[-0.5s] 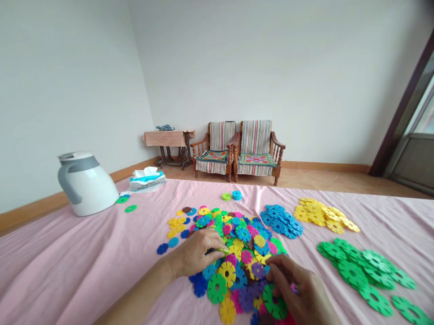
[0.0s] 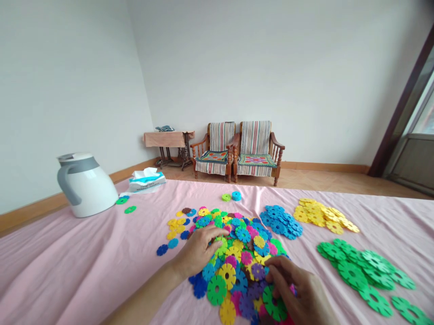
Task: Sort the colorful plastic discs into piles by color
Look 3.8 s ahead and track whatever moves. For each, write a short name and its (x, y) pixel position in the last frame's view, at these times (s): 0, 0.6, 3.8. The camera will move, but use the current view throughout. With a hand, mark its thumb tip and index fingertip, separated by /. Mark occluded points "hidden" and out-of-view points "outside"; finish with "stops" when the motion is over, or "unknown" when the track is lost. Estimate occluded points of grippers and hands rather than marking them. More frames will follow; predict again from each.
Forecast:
left hand: (220, 242)/(231, 234) (220, 264)/(226, 242) (221, 260)/(229, 239)
right hand: (269, 266)/(265, 274) (274, 263)/(269, 264) (278, 255)/(273, 258)

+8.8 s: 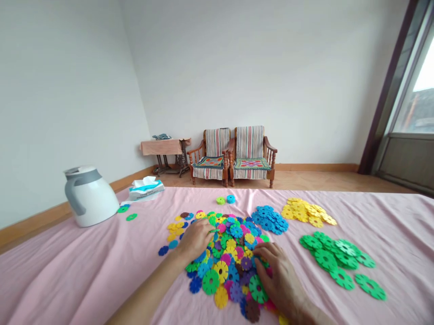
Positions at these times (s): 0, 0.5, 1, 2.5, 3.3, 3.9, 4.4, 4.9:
green plastic disc: hidden (241, 252) (330, 237) hidden hidden hidden hidden hidden
green plastic disc: hidden hidden hidden hidden (228, 245) (234, 236) (328, 243) hidden
left hand: (213, 234)/(216, 236) (241, 255)/(242, 253) (201, 223)/(202, 223) (196, 221)/(197, 221) stops
right hand: (257, 258)/(251, 259) (245, 252)/(243, 257) (332, 231)/(335, 237) unknown

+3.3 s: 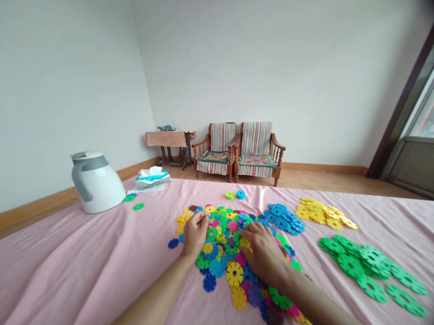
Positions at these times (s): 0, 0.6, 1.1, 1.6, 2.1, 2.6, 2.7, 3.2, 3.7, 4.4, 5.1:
green plastic disc: (245, 242) (251, 233) (354, 247) hidden hidden hidden hidden hidden hidden hidden hidden
green plastic disc: (280, 296) (280, 296) (280, 296) (280, 296) (282, 282) (341, 250) (350, 245) hidden hidden hidden hidden
green plastic disc: hidden hidden hidden hidden hidden hidden hidden hidden hidden (263, 240) (254, 235)
left hand: (209, 217)/(210, 217) (209, 217)/(211, 218) (209, 216)/(210, 216) (209, 217)/(210, 216) (210, 216)/(210, 217) (211, 216)/(211, 217) (211, 216)/(211, 217) (210, 217)/(211, 217) (212, 218)/(213, 217) (212, 218)/(214, 218) (227, 228)/(229, 229)
right hand: (242, 244)/(240, 242) (253, 230)/(250, 235) (357, 239)/(357, 249) (294, 258)/(290, 259) (285, 283)/(281, 285) unknown

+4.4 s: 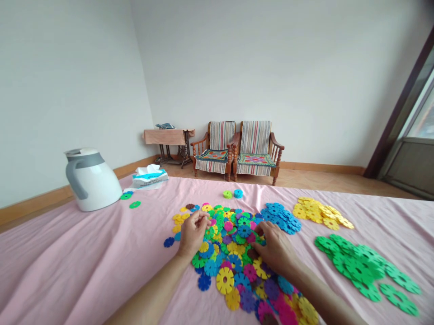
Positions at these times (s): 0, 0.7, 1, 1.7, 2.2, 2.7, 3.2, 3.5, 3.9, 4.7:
green plastic disc: (259, 239) (250, 234) (239, 240) hidden hidden hidden hidden hidden hidden hidden
green plastic disc: hidden hidden hidden hidden hidden hidden (264, 231) (261, 234) (244, 249) (242, 248)
left hand: (208, 217)/(210, 217) (223, 227)/(225, 229) (240, 243)/(235, 249) (222, 225)/(224, 234) (220, 223)/(221, 232) (220, 223)/(220, 235) (219, 223)/(220, 234) (224, 227)/(225, 235) (240, 247)/(242, 240) (238, 245)/(241, 243)
right hand: (257, 243)/(257, 238) (253, 233)/(255, 242) (244, 243)/(245, 247) (335, 230)/(334, 240) (262, 227)/(253, 225) (253, 229)/(245, 229) (265, 228)/(263, 235) (260, 232)/(261, 239) (248, 244)/(247, 251) (246, 245)/(246, 252)

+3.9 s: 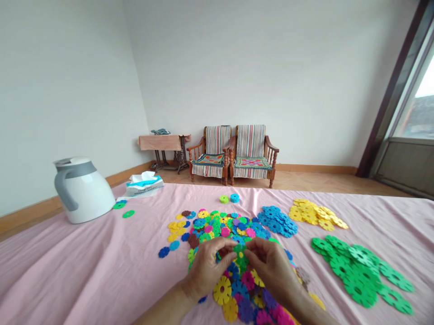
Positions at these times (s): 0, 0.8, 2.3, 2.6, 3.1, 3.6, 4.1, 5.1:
green plastic disc: (241, 255) (239, 254) (236, 253) (236, 254) (238, 255) (235, 255) (331, 239) hidden
left hand: (236, 254)/(238, 247) (235, 251)/(237, 249) (234, 257)/(242, 258) (238, 259)/(243, 262) (239, 255)/(243, 258) (231, 254)/(241, 258) (214, 232)/(217, 230) (224, 237)/(225, 242)
right hand: (244, 250)/(244, 258) (243, 252)/(243, 259) (238, 253)/(240, 263) (240, 253)/(242, 264) (241, 253)/(242, 262) (241, 252)/(242, 262) (335, 231)/(338, 242) (252, 258)/(246, 263)

